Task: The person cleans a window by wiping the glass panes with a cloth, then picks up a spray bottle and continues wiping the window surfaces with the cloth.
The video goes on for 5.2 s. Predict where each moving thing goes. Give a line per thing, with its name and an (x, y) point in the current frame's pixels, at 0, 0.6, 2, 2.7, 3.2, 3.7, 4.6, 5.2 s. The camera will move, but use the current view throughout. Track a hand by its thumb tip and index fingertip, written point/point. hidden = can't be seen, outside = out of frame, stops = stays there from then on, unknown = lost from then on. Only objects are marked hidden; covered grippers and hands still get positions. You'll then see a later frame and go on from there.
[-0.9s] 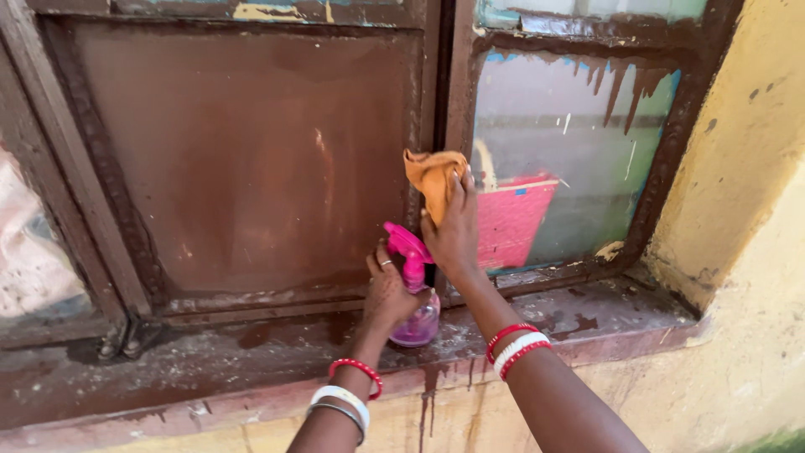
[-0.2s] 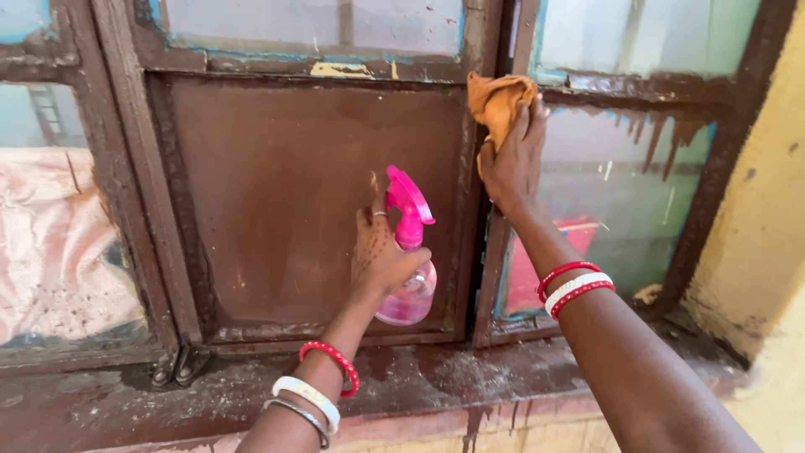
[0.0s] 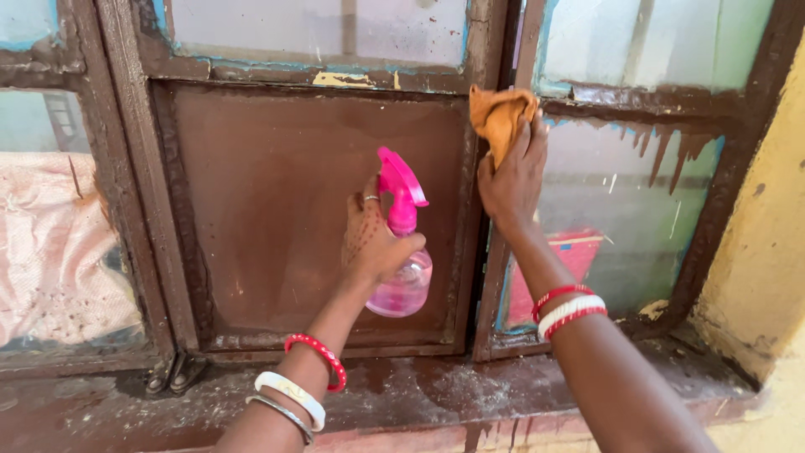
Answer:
pink spray bottle: (400, 249) (406, 184) (337, 108) (295, 89) (280, 80) (373, 84) (223, 94) (191, 107)
orange cloth: (502, 120) (504, 46) (411, 16) outside outside outside outside outside
left hand: (417, 241)/(370, 170) (427, 174)/(373, 99) (354, 77)/(307, 11) (304, 36)/(296, 17) (294, 30)/outside (392, 37)/(384, 11) (232, 52)/(212, 5) (204, 67)/(197, 64)
right hand: (490, 158)/(528, 118) (495, 91)/(534, 44) (411, 52)/(426, 2) outside (333, 42)/(320, 4) (433, 25)/outside outside (242, 49)/(222, 8)

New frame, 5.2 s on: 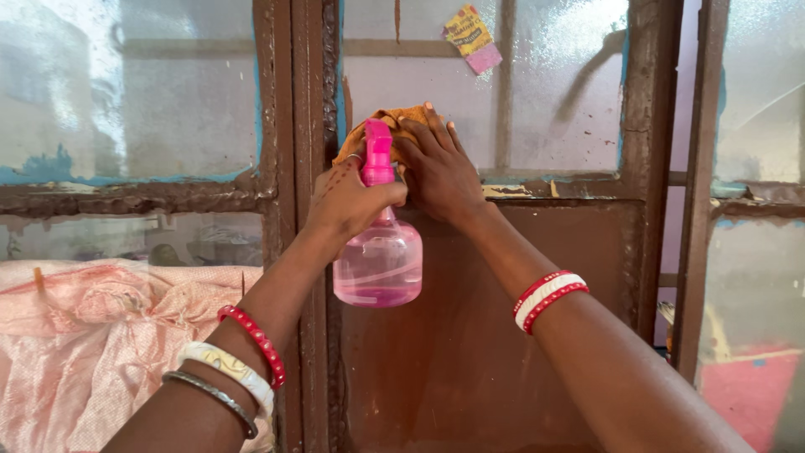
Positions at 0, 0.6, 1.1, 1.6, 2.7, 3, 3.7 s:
pink spray bottle: (377, 230) (460, 235) (517, 224) (563, 213) (424, 257) (398, 284) (367, 333)
orange cloth: (396, 132) (498, 149) (590, 130) (599, 134) (430, 155) (444, 178) (419, 233)
left hand: (401, 194)/(383, 190) (480, 196)/(467, 193) (545, 190)/(525, 177) (596, 173)/(574, 167) (441, 218)/(422, 212) (418, 248)/(400, 237) (383, 296)/(367, 292)
right hand: (406, 171)/(396, 138) (508, 177)/(505, 145) (598, 154)/(605, 123) (604, 156)/(599, 127) (430, 207)/(426, 166) (460, 205)/(456, 170) (410, 258)/(400, 233)

